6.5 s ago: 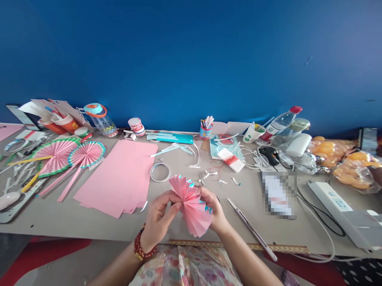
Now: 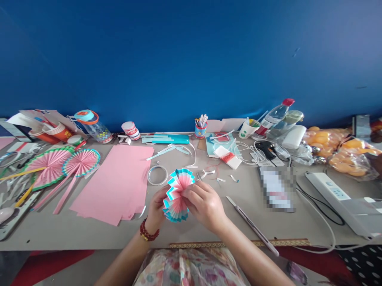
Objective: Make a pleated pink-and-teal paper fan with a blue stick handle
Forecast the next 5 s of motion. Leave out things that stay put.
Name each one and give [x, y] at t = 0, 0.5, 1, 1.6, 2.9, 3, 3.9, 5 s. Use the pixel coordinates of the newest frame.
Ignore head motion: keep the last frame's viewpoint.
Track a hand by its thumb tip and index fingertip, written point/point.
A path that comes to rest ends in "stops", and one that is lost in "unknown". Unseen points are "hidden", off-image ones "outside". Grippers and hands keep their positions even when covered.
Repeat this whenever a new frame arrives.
pleated pink-and-teal paper fan: [179, 195] [179, 201] [178, 201] [176, 204] [173, 213] [173, 213] [173, 215] [176, 209]
left hand: [176, 199]/[178, 193] [169, 182]/[172, 181] [171, 181]/[170, 185] [172, 188]/[173, 192] [179, 192]/[172, 195] [179, 191]/[173, 195] [177, 188]/[170, 192] [175, 181]/[170, 186]
right hand: [185, 194]/[182, 197] [183, 200]/[185, 205] [181, 202]/[185, 208] [177, 204]/[182, 210] [174, 210]/[180, 217] [175, 210]/[181, 217] [174, 212]/[180, 218] [179, 210]/[185, 216]

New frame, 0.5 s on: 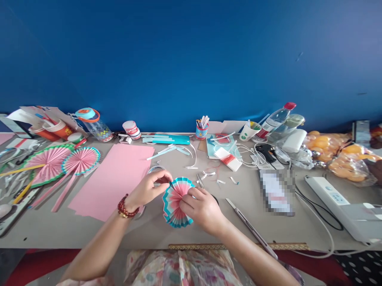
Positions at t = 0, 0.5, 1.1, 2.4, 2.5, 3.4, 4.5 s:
pleated pink-and-teal paper fan: [179, 202] [178, 202] [176, 205] [173, 214] [173, 214] [172, 215] [176, 210]
left hand: [169, 183]/[173, 182] [171, 182]/[171, 185] [173, 189]/[174, 193] [179, 193]/[173, 196] [179, 192]/[173, 196] [177, 189]/[171, 192] [176, 182]/[170, 186]
right hand: [183, 201]/[185, 207] [181, 203]/[185, 209] [177, 205]/[182, 211] [174, 211]/[180, 218] [175, 211]/[181, 218] [174, 213]/[180, 219] [179, 211]/[185, 218]

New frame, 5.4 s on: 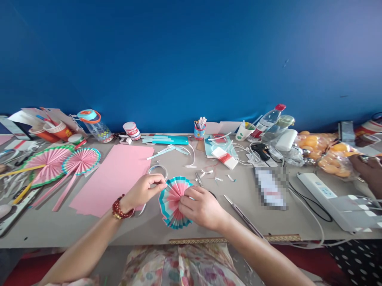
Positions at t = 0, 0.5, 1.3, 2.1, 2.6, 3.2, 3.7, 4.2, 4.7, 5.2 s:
pleated pink-and-teal paper fan: [177, 202] [181, 194] [177, 191] [180, 191] [181, 193] [178, 189] [177, 193] stops
left hand: [167, 183]/[162, 190] [169, 192]/[171, 191] [169, 194]/[174, 185] [169, 194]/[173, 185] [173, 198]/[179, 192] [162, 186]/[163, 176] [163, 196]/[163, 184] [165, 201]/[166, 203] [176, 204]/[183, 193] [175, 202]/[181, 186]
right hand: [180, 203]/[186, 210] [185, 191]/[188, 196] [181, 190]/[181, 192] [184, 191]/[182, 193] [184, 191]/[183, 194] [181, 187]/[181, 191] [183, 206]/[183, 193] [191, 201]/[186, 200] [197, 195]/[193, 190] [188, 195]/[189, 196]

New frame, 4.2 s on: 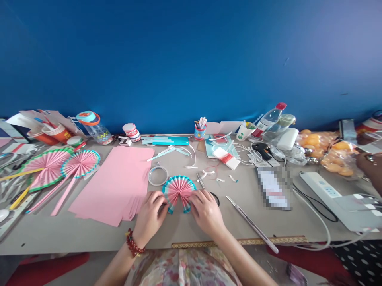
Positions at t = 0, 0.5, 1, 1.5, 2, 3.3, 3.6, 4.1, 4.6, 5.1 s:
left hand: [166, 203]/[167, 206] [178, 206]/[185, 194] [177, 205]/[183, 187] [178, 204]/[184, 193] [177, 204]/[184, 194] [159, 177]/[164, 175] [163, 192]/[164, 190] [165, 190]/[168, 189] [165, 186]/[166, 189] [168, 185]/[170, 187]
right hand: [193, 203]/[188, 202] [199, 196]/[195, 192] [190, 197]/[191, 197] [189, 193]/[189, 196] [187, 193]/[188, 196] [204, 193]/[199, 185] [195, 199]/[188, 189] [190, 198]/[185, 189] stops

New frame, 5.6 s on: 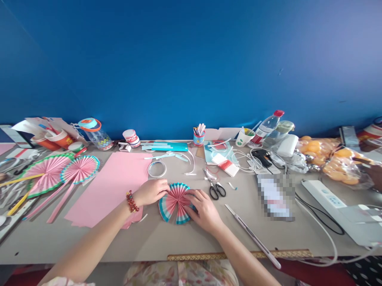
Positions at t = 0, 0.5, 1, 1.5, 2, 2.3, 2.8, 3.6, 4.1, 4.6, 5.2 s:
pleated pink-and-teal paper fan: [177, 203] [177, 203] [176, 203] [176, 203] [182, 193] [182, 177] stops
white-and-red packet: [226, 164] [226, 164] [226, 164] [226, 164] [226, 164] [226, 164] [226, 164] [226, 164] [222, 163] [237, 155] [246, 162]
left hand: [167, 190]/[170, 193] [166, 191]/[166, 194] [166, 189]/[167, 194] [170, 191]/[171, 191] [180, 191]/[184, 190] [181, 176]/[188, 175] [180, 181]/[186, 173] [183, 223]/[189, 209] [182, 222]/[189, 208] [199, 176]/[202, 178] [213, 163]/[212, 158]
right hand: [187, 206]/[183, 198] [187, 206]/[183, 197] [187, 206]/[183, 198] [187, 205]/[183, 198] [199, 195]/[194, 189] [201, 195]/[197, 189] [198, 198]/[194, 194] [199, 197]/[194, 195] [221, 166]/[220, 156] [235, 160]/[237, 153] [219, 162]/[216, 161]

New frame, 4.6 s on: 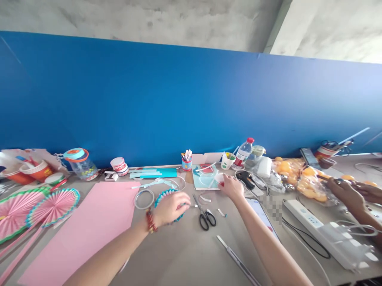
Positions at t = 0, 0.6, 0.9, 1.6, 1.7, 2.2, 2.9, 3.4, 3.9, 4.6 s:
white-and-red packet: [222, 180] [230, 188] stops
left hand: [187, 205]/[191, 207] [201, 189]/[201, 184] [201, 189]/[200, 183] [201, 190]/[201, 184] [201, 190]/[201, 184] [200, 187]/[198, 181] [200, 188]/[199, 182] [196, 187]/[197, 182] [202, 188]/[202, 182] [202, 189]/[203, 181]
right hand: [222, 184]/[223, 176] [207, 188]/[204, 186] [208, 185]/[205, 182] [207, 190]/[205, 187] [207, 190]/[205, 187] [208, 187]/[205, 188] [207, 187]/[206, 188] [208, 186]/[208, 188] [207, 187]/[207, 187] [223, 197]/[221, 197]

